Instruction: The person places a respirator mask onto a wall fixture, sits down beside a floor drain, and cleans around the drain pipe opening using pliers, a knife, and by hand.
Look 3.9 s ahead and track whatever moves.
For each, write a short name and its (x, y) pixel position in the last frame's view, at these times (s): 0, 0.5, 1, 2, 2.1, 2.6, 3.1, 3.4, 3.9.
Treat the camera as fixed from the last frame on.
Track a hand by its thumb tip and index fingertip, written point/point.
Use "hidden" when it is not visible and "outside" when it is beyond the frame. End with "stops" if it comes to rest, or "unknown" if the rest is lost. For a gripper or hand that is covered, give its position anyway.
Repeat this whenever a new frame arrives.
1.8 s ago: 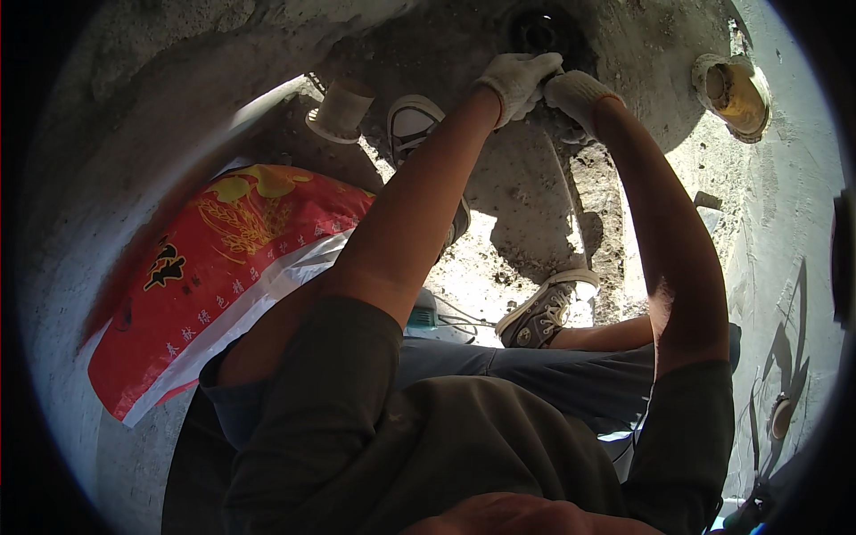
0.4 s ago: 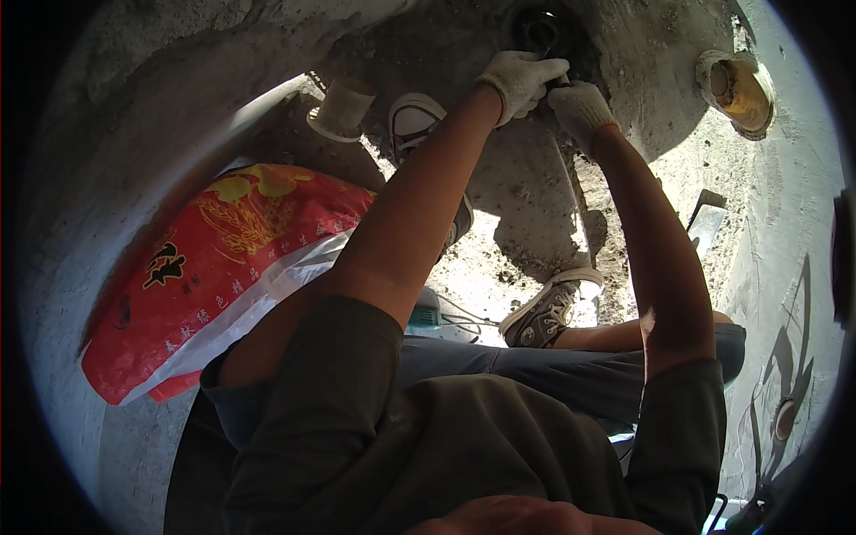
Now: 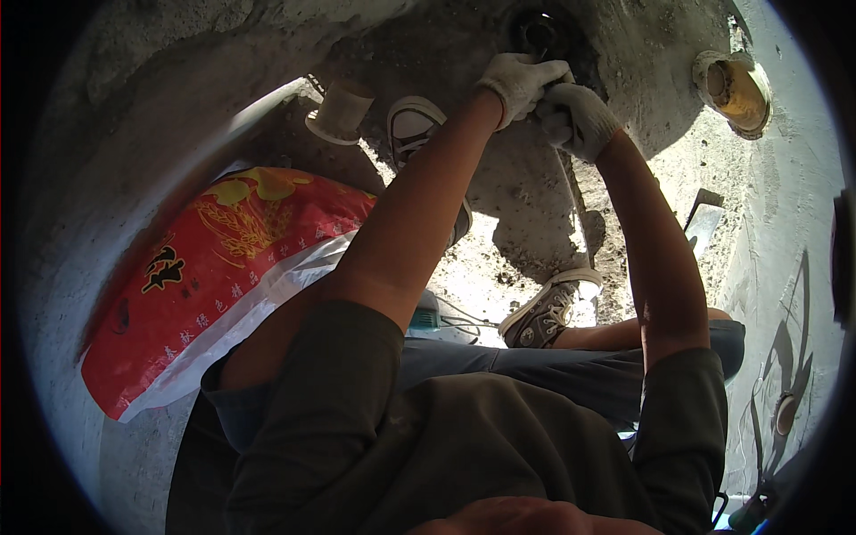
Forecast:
dark metal pliers: hidden (569, 104) (579, 149) (546, 233) (546, 233) (547, 232) stops
thin knife blade: hidden hidden hidden hidden hidden (477, 100) (461, 102) (457, 97) (456, 97)
left hand: (566, 67)/(565, 86) (559, 60)/(539, 74) (561, 61)/(551, 79) (404, 130)/(385, 124) (425, 102)/(404, 103) (475, 135)/(474, 118) (452, 126)/(453, 111) (436, 111)/(448, 101) (438, 115)/(447, 103)
right hand: (546, 101)/(555, 107) (560, 84)/(569, 95) (581, 150)/(553, 139) (559, 274)/(557, 279) (559, 264)/(559, 261) (557, 262)/(561, 245) (569, 242)/(584, 237) (577, 240)/(586, 237) (579, 237)/(585, 236)

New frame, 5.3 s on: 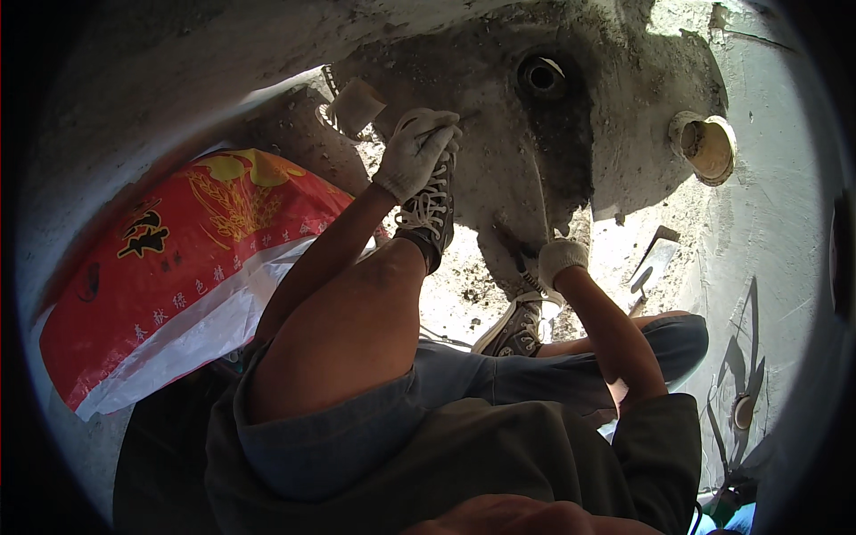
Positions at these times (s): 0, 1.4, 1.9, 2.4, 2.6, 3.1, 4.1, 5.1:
dark metal pliers: (520, 253) (517, 251) (517, 250) (513, 251) (501, 254) (516, 236) (583, 210) (614, 158)
thin knife blade: (467, 116) (466, 121) (464, 124) (462, 123) (463, 124) (526, 107) (534, 71) hidden
left hand: (447, 132)/(457, 121) (446, 124)/(455, 117) (442, 121)/(452, 120) (440, 119)/(449, 116) (441, 117)/(450, 115) (512, 97)/(518, 95) (553, 77)/(547, 71) (551, 83)/(545, 76)
right hand: (545, 262)/(549, 261) (544, 261)/(550, 258) (543, 261)/(548, 259) (529, 272)/(539, 266) (511, 281)/(517, 267) (520, 270)/(518, 241) (594, 242)/(588, 216) (618, 167)/(624, 124)

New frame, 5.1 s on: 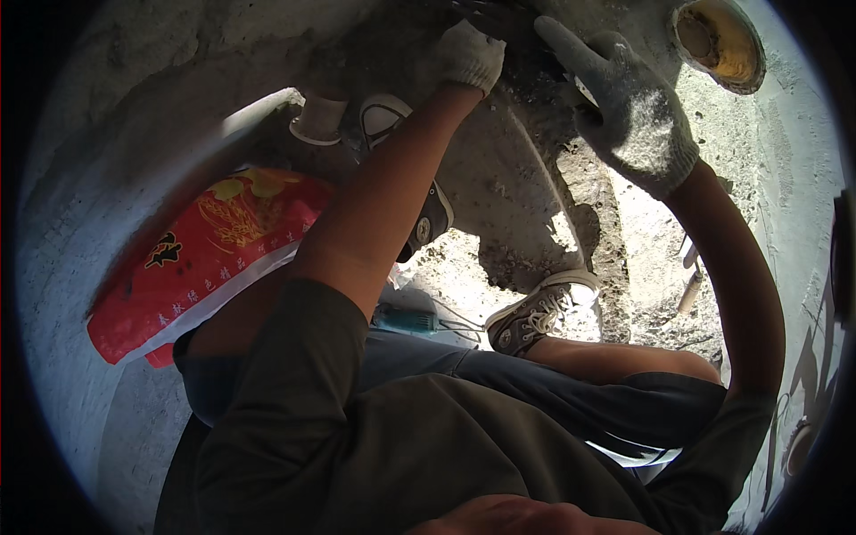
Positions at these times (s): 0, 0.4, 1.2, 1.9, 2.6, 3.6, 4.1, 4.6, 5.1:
dark metal pliers: (572, 80) (558, 61) (581, 54) (576, 57) (574, 64) (615, 31) (578, 45) (560, 58) (579, 20)
left hand: (513, 27)/(507, 23) (492, 32)/(481, 32) (508, 14)/(504, 17) (506, 16)/(498, 15) (508, 27)/(497, 29) (507, 11)/(502, 13) (510, 17)/(502, 18) (518, 38)/(512, 32) (502, 33)/(501, 32)
right hand: (591, 92)/(560, 30) (560, 43)/outside (595, 70)/outside (586, 67)/outside (580, 72)/outside (621, 33)/outside (581, 36)/outside (547, 55)/outside (546, 2)/outside

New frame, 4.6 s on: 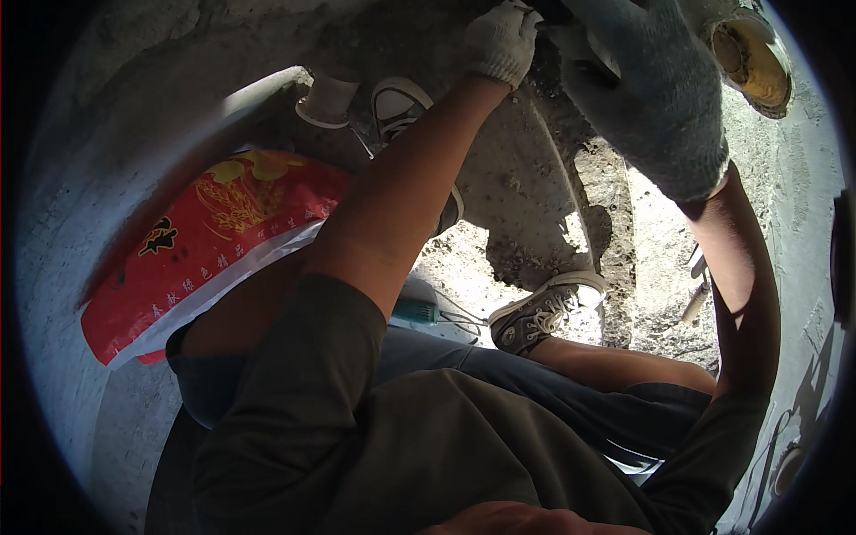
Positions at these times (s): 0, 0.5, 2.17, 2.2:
dark metal pliers: (591, 53) (632, 18) hidden hidden
left hand: (533, 26)/(526, 20) (516, 19)/(514, 18) (226, 210)/(236, 206) (233, 210)/(243, 205)

